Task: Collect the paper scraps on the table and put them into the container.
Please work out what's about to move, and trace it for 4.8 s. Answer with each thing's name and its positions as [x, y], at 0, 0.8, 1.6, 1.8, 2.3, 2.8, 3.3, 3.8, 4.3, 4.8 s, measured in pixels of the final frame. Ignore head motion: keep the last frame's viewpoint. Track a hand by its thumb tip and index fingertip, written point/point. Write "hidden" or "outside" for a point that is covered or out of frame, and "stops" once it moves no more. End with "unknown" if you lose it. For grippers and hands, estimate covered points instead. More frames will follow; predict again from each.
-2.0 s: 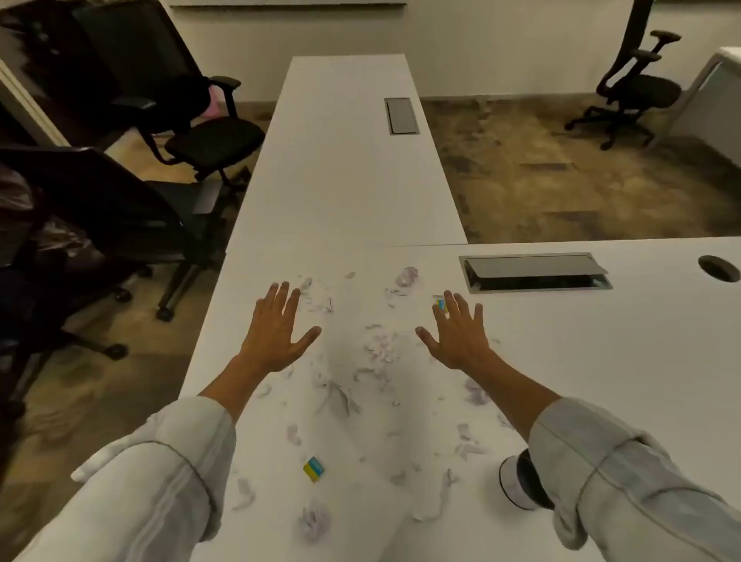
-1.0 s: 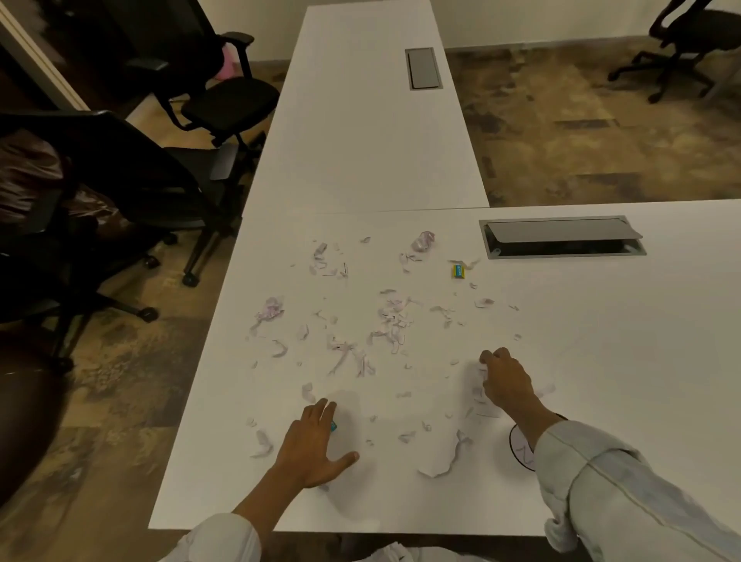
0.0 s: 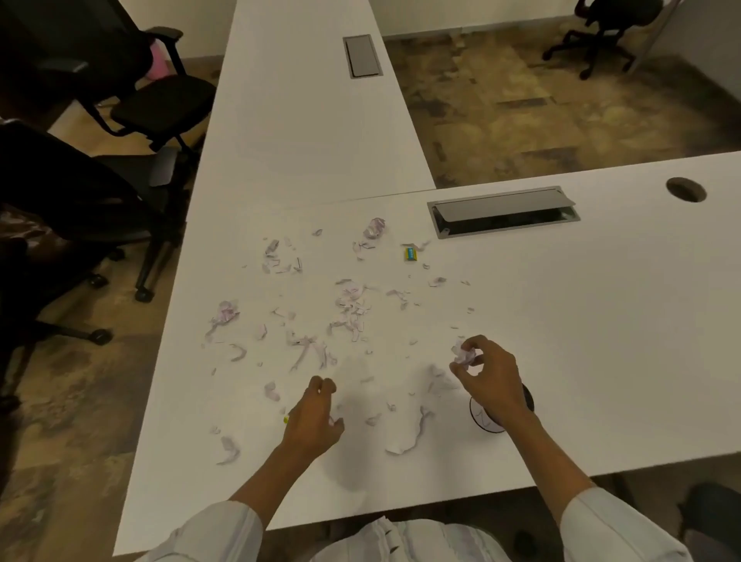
crumpled paper ball: [331, 421] [521, 397] hidden hidden hidden hidden hidden hidden hidden hidden
yellow and blue wrapper: [286, 418] [286, 418] [286, 418] [286, 418] [286, 418] [295, 419] [324, 403] [500, 392] [510, 398] [510, 398]
long paper strip: [415, 440] [415, 440] [415, 440] [402, 439] [372, 436] [343, 437] [376, 401] [524, 378] [520, 380] [491, 403]
left hand: [344, 421]/[334, 394] [534, 413]/[517, 372] [324, 425]/[296, 399] [282, 456]/[248, 426] [260, 461]/[241, 436] [304, 435]/[290, 405] [323, 409]/[319, 402] [510, 405]/[505, 378] [511, 410]/[500, 358] [456, 410]/[440, 362]
right hand: [453, 365]/[463, 354] [534, 417]/[553, 396] [410, 398]/[413, 380] [391, 430]/[399, 396] [388, 452]/[388, 407] [362, 430]/[360, 425] [390, 407]/[388, 404] [529, 398]/[530, 395] [527, 399]/[531, 395] [516, 409]/[525, 385]

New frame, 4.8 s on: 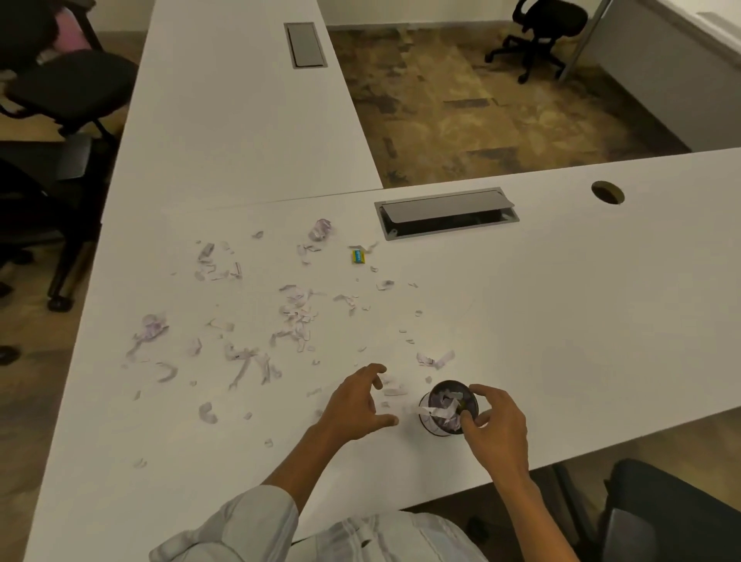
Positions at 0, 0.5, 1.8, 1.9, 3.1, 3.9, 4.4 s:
small curled paper scrap: [207, 413] [207, 413] [207, 413] [207, 413] [207, 413] [264, 399] [300, 391]
left hand: [403, 421]/[388, 371] [382, 426]/[371, 399] [318, 432]/[305, 414] [300, 435]/[287, 417] [222, 454]/[192, 415] [186, 483]/[207, 453] [288, 399]/[299, 391]
right hand: [462, 414]/[470, 389] [424, 413]/[429, 405] [454, 401]/[451, 389] [435, 397]/[434, 385] [292, 443]/[303, 402] [318, 472]/[304, 464] [358, 403]/[350, 395]

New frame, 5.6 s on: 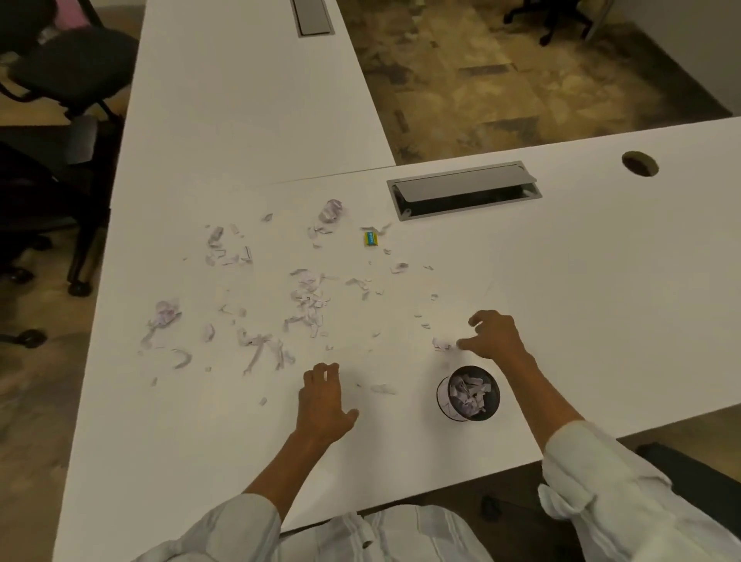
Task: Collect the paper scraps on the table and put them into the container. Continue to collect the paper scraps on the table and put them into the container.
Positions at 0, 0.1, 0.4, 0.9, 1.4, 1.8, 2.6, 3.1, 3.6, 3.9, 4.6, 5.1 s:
twisted paper scrap: [446, 345] [446, 342] hidden hidden hidden [406, 381] hidden hidden hidden hidden hidden hidden
bunch of shredded paper: [307, 300] [307, 300] [307, 300] [307, 300] [307, 300] [307, 300] [307, 300] [307, 300] [307, 300] [307, 300] [301, 307] [285, 342]
left hand: [360, 408]/[335, 363] [342, 419]/[321, 367] [303, 431]/[329, 380] [313, 469]/[337, 422] [316, 457]/[325, 448] [375, 376]/[380, 375] [432, 382]/[419, 348] [295, 424]/[267, 396] [330, 458]/[279, 397] [298, 433]/[257, 372] [251, 365]/[242, 300] [266, 379]/[266, 332]
right hand: [457, 346]/[472, 327] [449, 357]/[466, 331] [421, 351]/[426, 341] [372, 402]/[368, 371] [384, 425]/[375, 421] [406, 382]/[398, 376] [497, 363]/[492, 354] [388, 396]/[413, 368] [320, 406]/[360, 370] [304, 386]/[326, 346] [287, 328]/[292, 275] [292, 376]/[282, 348]

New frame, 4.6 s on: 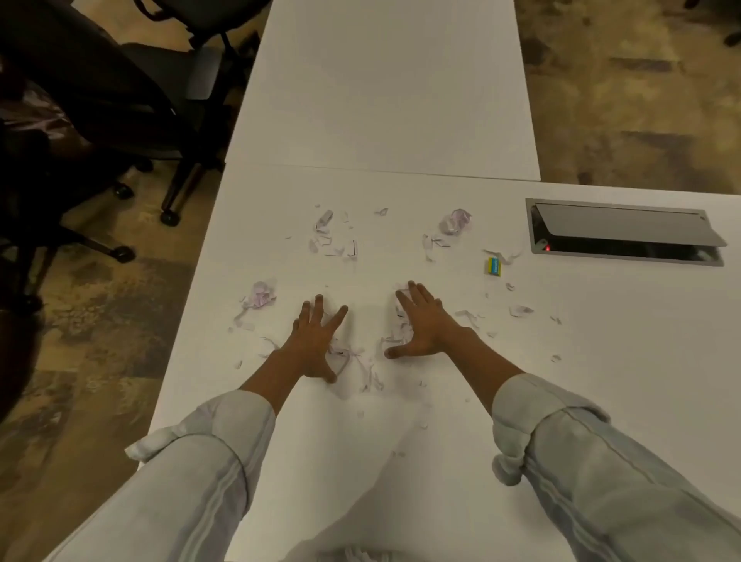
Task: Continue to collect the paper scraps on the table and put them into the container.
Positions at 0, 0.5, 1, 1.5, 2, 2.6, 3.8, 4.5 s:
bunch of paper strips: [353, 365] [355, 361] [375, 379] [398, 400] [606, 517] [614, 526] hidden hidden
bunch of shredded paper: [401, 328] [374, 359] [395, 396] [452, 413] [672, 533] [692, 558] [642, 561] [642, 561]
left hand: [338, 379]/[343, 304] [351, 401]/[361, 348] [348, 439]/[350, 419] [383, 409]/[394, 414] [596, 507]/[605, 500] outside/[641, 488] [587, 535]/[599, 480] [563, 540]/[577, 481]
right hand: [385, 352]/[400, 289] [376, 402]/[371, 367] [405, 409]/[395, 413] [448, 409]/[449, 399] [658, 519]/[662, 507] [659, 534]/[663, 531] [666, 550]/[674, 519] outside/[692, 546]

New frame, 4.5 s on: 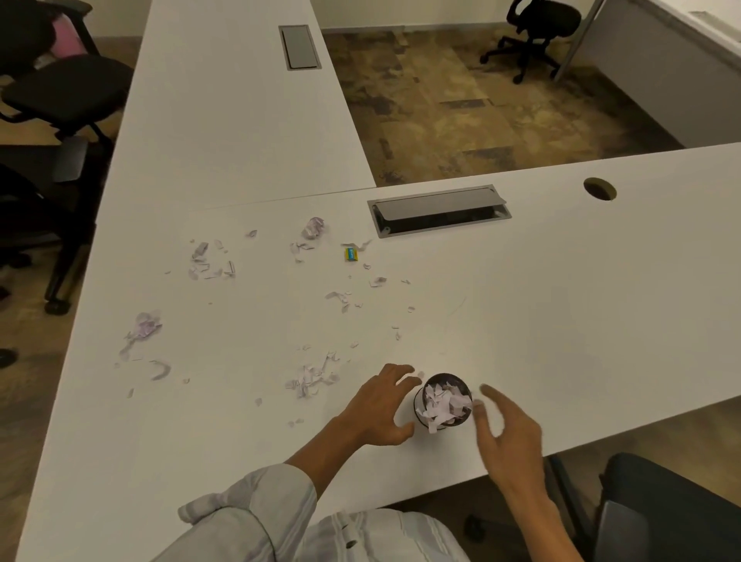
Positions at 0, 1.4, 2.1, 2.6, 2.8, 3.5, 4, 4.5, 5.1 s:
left hand: [415, 424]/[419, 378] [440, 400]/[430, 399] [422, 410]/[423, 401] [418, 423]/[425, 406] [425, 424]/[430, 403] [347, 409]/[346, 396] [280, 426]/[248, 394] [217, 407]/[177, 381] [162, 350]/[133, 304]
right hand: [477, 402]/[484, 384] [450, 396]/[451, 383] [428, 436]/[447, 398] [438, 424]/[445, 398] [422, 429]/[431, 411] [458, 406]/[463, 390] [370, 355]/[389, 328] [324, 301]/[337, 271] [295, 245]/[310, 223]

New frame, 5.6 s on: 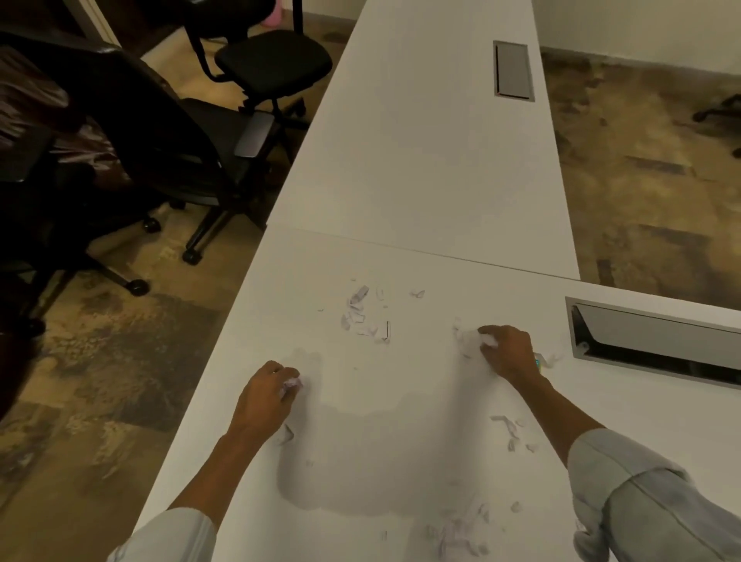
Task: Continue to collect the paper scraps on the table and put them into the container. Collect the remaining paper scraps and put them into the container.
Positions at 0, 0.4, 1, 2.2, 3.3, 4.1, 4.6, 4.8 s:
crumpled purple paper with tail: [291, 384] [350, 416] outside outside hidden hidden hidden hidden
crumpled purple paper ball: [486, 340] [533, 405] outside hidden hidden hidden hidden hidden
crescent paper strip: [287, 435] [287, 435] [287, 435] [287, 435] [287, 435] [289, 432] [322, 473] [336, 492]
small pile of paper shreds: [461, 535] [461, 535] [461, 535] [461, 535] [461, 535] [415, 528] [417, 540] [428, 531]
left hand: [296, 389]/[296, 381] [361, 422]/[362, 399] outside outside outside/[300, 502] [282, 456]/[293, 398] [303, 498]/[314, 490] [322, 501]/[331, 506]
right hand: [486, 347]/[482, 335] [524, 415]/[523, 395] outside outside outside/[551, 557] outside/[413, 544] outside [435, 550]/[424, 536]

